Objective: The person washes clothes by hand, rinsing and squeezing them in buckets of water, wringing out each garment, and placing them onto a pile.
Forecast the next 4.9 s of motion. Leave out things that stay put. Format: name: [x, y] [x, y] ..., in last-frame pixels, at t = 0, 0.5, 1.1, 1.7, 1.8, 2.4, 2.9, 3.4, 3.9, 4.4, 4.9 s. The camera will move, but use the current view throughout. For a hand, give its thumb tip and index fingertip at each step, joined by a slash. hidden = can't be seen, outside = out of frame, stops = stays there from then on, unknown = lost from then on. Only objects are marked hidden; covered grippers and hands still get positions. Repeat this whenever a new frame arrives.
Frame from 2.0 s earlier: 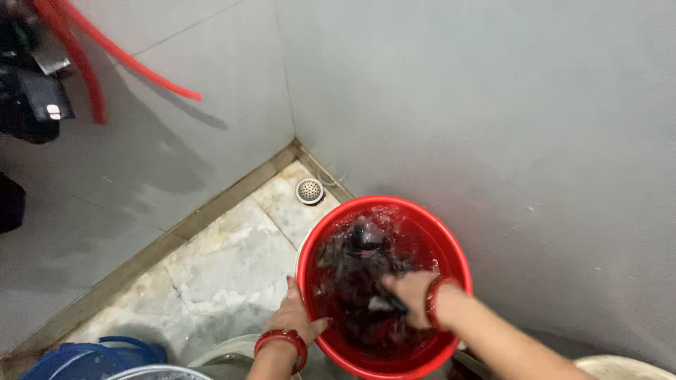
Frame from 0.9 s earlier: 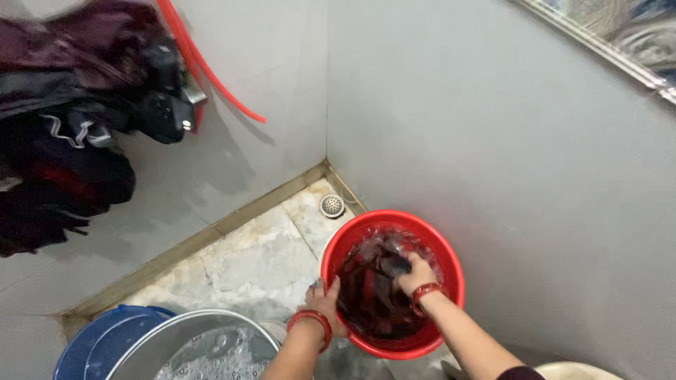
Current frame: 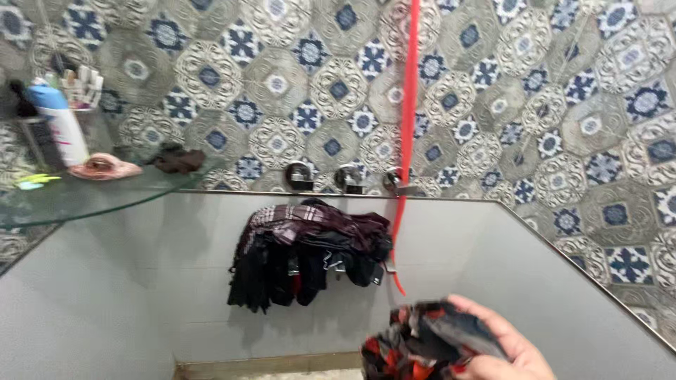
black, grey and red patterned garment: [428, 346] [334, 189] [323, 181] [321, 188] stops
left hand: [347, 303]/[337, 263] [280, 162]/[287, 142] [287, 177]/[294, 160] [282, 199]/[270, 149] [298, 207]/[289, 158] outside outside outside outside outside outside
right hand: [469, 368]/[458, 308] [437, 187]/[439, 150] [358, 213]/[370, 186] [374, 315]/[372, 279] [374, 327]/[380, 292] outside outside outside outside outside outside

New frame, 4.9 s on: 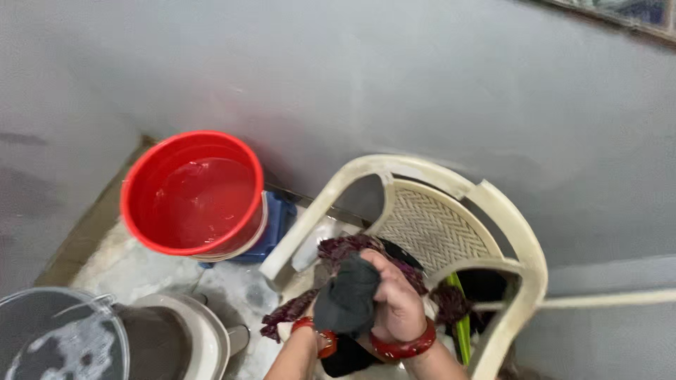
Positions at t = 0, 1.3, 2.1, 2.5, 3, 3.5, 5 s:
dark grey garment with blue pattern: [349, 296] [119, 340] [67, 369] outside outside outside [43, 145]
left hand: [337, 273]/[344, 268] [154, 376]/[148, 362] outside/[60, 364] outside outside outside [177, 207]/[156, 187]
right hand: [379, 291]/[355, 264] [150, 348]/[134, 334] [118, 362]/[88, 339] [167, 362]/[171, 359] outside outside outside

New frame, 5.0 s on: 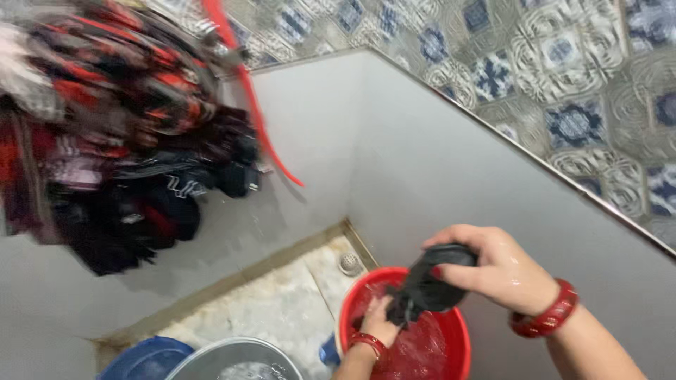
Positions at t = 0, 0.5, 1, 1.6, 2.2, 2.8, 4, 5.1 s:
dark grey garment with blue pattern: [431, 283] hidden outside outside stops
left hand: [407, 328]/[391, 293] [162, 226]/[164, 207] [81, 89]/[51, 50] [266, 174]/[259, 122] outside outside outside outside
right hand: [444, 271]/[429, 254] [342, 157]/[349, 138] [175, 90]/[145, 40] [332, 256]/[332, 217] outside outside outside outside

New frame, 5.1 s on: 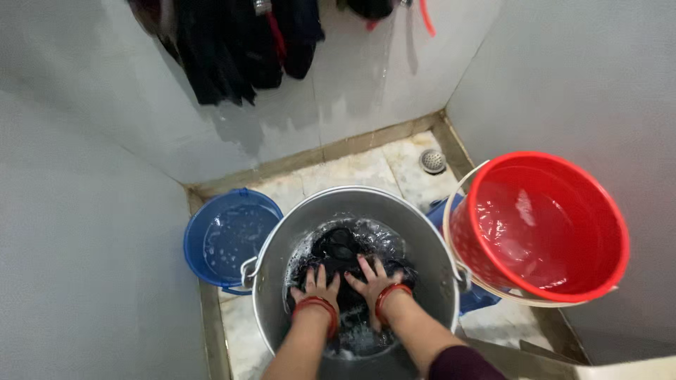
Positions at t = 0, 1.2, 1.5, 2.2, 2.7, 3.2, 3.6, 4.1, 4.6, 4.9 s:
small black garment: [343, 264] [570, 194] [530, 239] [500, 13] outside outside hidden hidden hidden hidden
left hand: [337, 320]/[335, 275] [531, 216]/[544, 159] [454, 235]/[464, 198] [390, 124]/[378, 96] unknown
right hand: [376, 319]/[349, 274] [598, 208]/[582, 183] [509, 300]/[500, 270] [558, 3]/outside unknown

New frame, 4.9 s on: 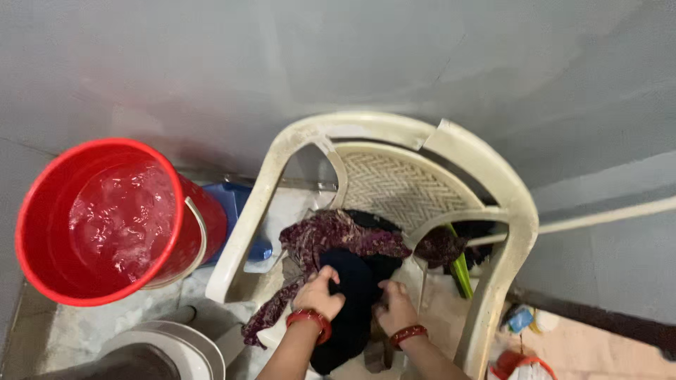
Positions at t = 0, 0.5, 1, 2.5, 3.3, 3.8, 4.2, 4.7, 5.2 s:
dark navy garment: [351, 287] [272, 301] [22, 351] outside outside outside outside outside outside
maroon patterned cloth: [327, 234] [277, 268] [196, 322] outside [126, 339] [113, 374] [120, 330] [93, 368] [144, 359]
left hand: [337, 299]/[333, 280] outside/[191, 343] outside outside outside outside outside outside outside
right hand: [380, 311]/[379, 292] [284, 315]/[266, 253] [19, 274]/[24, 254] outside outside outside outside outside outside

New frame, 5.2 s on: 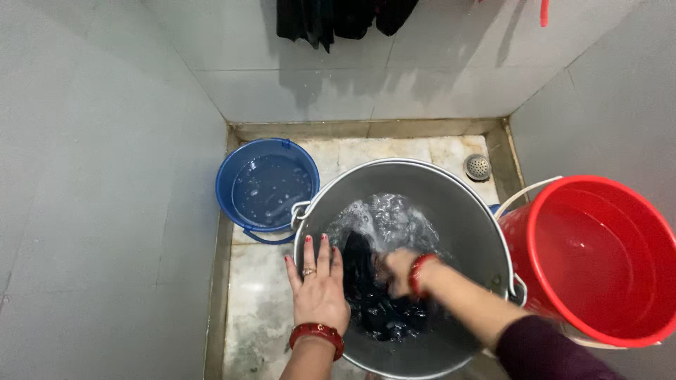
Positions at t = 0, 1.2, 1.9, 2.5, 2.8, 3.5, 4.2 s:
dark navy garment: [375, 296] [415, 245] outside outside [623, 255] [599, 261] [497, 266]
maroon patterned cloth: [380, 269] hidden [508, 222] outside [566, 232] [546, 282] [486, 290]
left hand: [328, 289]/[334, 245] [354, 294]/[335, 224] [472, 151]/[461, 128] [542, 250]/[563, 201] [507, 298]/[514, 227] [504, 314]/[507, 230] [469, 295]/[494, 236]
right hand: [399, 291]/[396, 276] [439, 235]/[419, 210] outside outside [574, 272]/[586, 243] [592, 264]/[588, 241] [501, 290]/[489, 280]

